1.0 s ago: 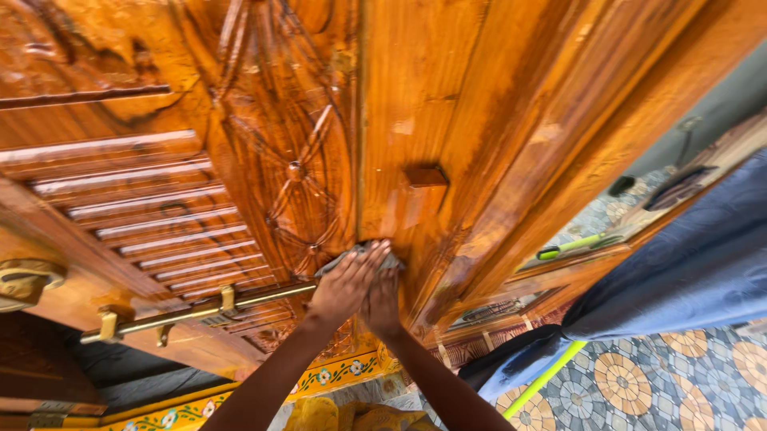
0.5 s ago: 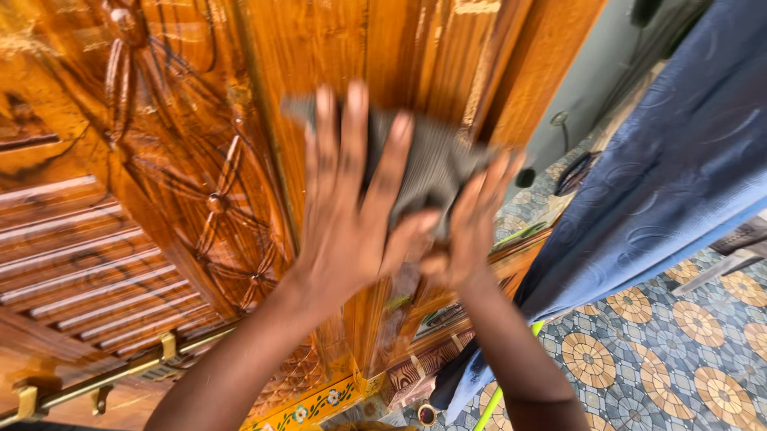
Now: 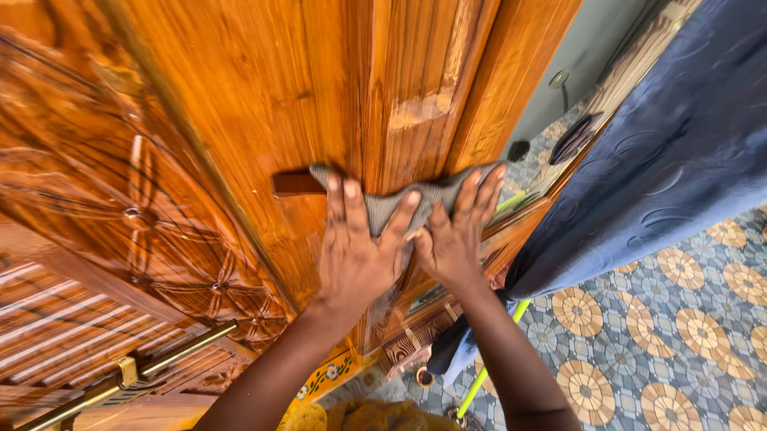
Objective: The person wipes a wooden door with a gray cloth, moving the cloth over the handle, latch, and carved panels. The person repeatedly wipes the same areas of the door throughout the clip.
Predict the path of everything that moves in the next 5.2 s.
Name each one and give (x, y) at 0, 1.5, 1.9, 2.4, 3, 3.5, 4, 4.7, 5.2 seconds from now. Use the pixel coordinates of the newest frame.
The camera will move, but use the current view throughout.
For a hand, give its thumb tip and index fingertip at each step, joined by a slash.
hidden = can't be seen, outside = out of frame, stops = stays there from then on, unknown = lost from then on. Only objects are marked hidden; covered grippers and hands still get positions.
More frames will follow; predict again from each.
gray cloth: (401, 204) (449, 43) (410, 212) (379, 299) (389, 270) (363, 311) (424, 273) (433, 310) (433, 279)
left hand: (407, 228)/(414, 198) (466, 84)/outside (417, 236)/(425, 202) (381, 319)/(386, 295) (378, 294)/(373, 278) (365, 337)/(361, 313) (413, 330)/(411, 294) (436, 349)/(415, 305) (447, 304)/(419, 275)

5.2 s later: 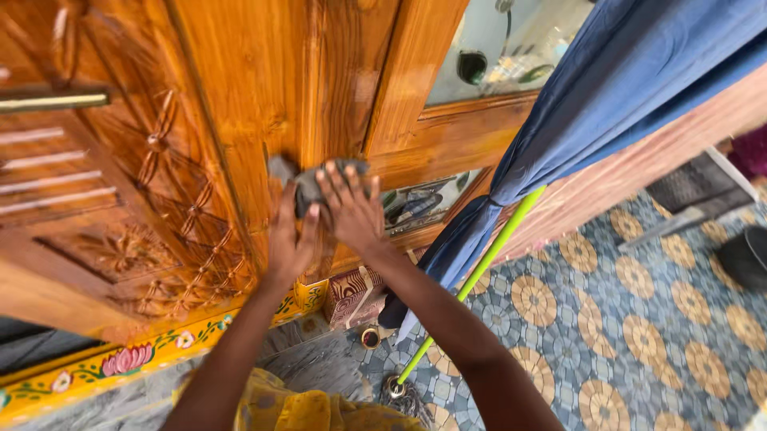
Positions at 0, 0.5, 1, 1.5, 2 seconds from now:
gray cloth: (314, 186) (316, 65) (322, 247) (308, 138) (313, 225)
left hand: (314, 204)/(291, 174) (313, 93)/(268, 49) (322, 260)/(287, 236) (317, 155)/(268, 122) (321, 225)/(271, 200)
right hand: (317, 207)/(319, 171) (320, 96)/(332, 34) (332, 258)/(324, 241) (348, 168)/(345, 141) (333, 238)/(331, 216)

